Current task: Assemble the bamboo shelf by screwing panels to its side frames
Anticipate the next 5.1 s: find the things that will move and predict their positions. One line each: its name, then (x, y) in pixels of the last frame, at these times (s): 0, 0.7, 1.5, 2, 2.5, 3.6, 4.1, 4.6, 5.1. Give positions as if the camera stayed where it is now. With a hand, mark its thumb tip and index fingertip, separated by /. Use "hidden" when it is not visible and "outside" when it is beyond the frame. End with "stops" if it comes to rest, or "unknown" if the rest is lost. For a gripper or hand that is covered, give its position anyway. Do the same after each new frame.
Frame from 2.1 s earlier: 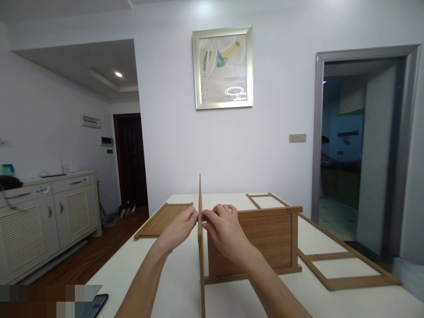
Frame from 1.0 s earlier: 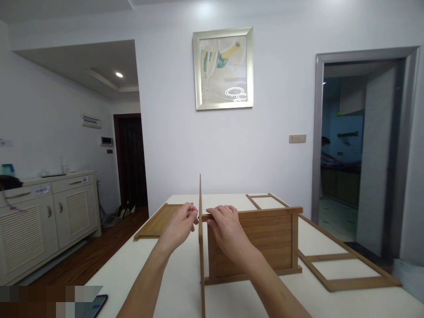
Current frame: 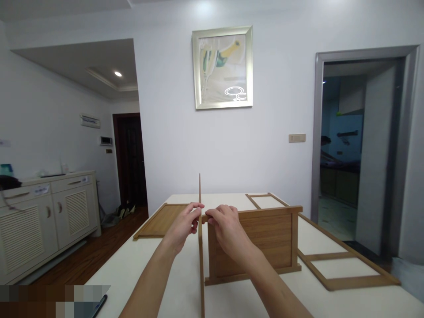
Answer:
left hand: (202, 207)/(204, 207) (203, 214)/(202, 220) (202, 214)/(199, 220) unknown
right hand: (215, 217)/(205, 216) (212, 217)/(207, 217) (210, 217)/(206, 216) (210, 217)/(205, 215) (210, 217)/(206, 217) (237, 277)/(234, 283) (245, 277)/(242, 280) (241, 274)/(242, 278) (242, 277)/(242, 281)

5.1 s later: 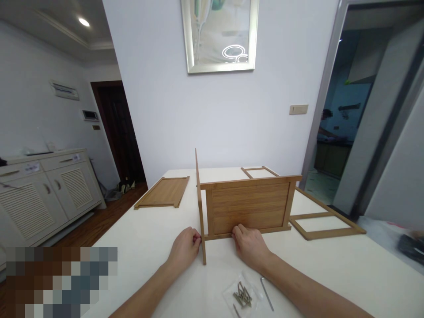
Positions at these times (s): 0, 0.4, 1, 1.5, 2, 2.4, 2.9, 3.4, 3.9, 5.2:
left hand: (195, 238)/(199, 242) (196, 238)/(198, 240) (196, 236)/(200, 242) (195, 239)/(198, 240) (195, 237)/(199, 239) (196, 236)/(199, 239) (196, 238)/(199, 242) (196, 238)/(199, 240) (196, 239)/(199, 240) (200, 238)/(205, 229)

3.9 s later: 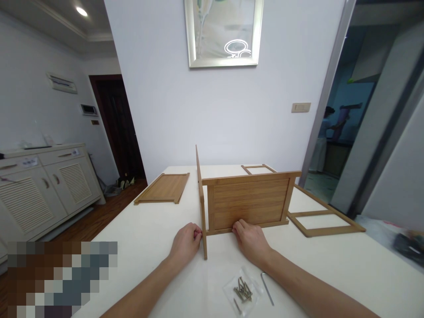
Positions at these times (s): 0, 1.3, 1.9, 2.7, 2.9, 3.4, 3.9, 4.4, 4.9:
left hand: (196, 234)/(199, 236) (201, 233)/(205, 224) (200, 232)/(205, 225) (201, 231)/(207, 223) (201, 231)/(206, 223) (201, 232)/(203, 233) (199, 231)/(202, 236) stops

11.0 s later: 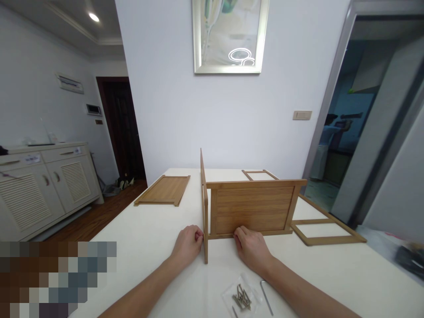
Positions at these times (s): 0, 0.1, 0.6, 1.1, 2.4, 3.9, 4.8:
metal hex key: (266, 297) (266, 297) (266, 297) (266, 297) (266, 297) (265, 297) (229, 255)
left hand: (197, 237)/(201, 239) (198, 234)/(201, 239) (198, 235)/(201, 239) (197, 237)/(201, 241) (197, 237)/(200, 241) (188, 220)/(191, 228) (224, 264)/(233, 254)
right hand: (239, 234)/(237, 238) (239, 234)/(237, 239) (239, 234)/(237, 238) (240, 235)/(237, 238) (238, 235)/(236, 239) (269, 288)/(261, 279) (227, 259)/(227, 256)

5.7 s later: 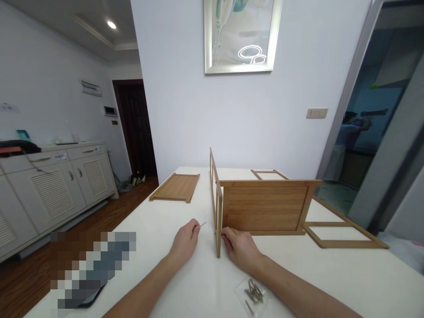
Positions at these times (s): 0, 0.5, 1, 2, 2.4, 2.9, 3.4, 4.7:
metal hex key: (201, 225) (211, 228) (214, 230) (208, 220) (209, 227) stops
left hand: (198, 225)/(199, 232) (215, 228)/(211, 237) (216, 228)/(215, 236) (209, 219)/(207, 227) (206, 227)/(208, 231) (206, 227)/(208, 232) (206, 227)/(207, 230) (202, 229)/(207, 227)

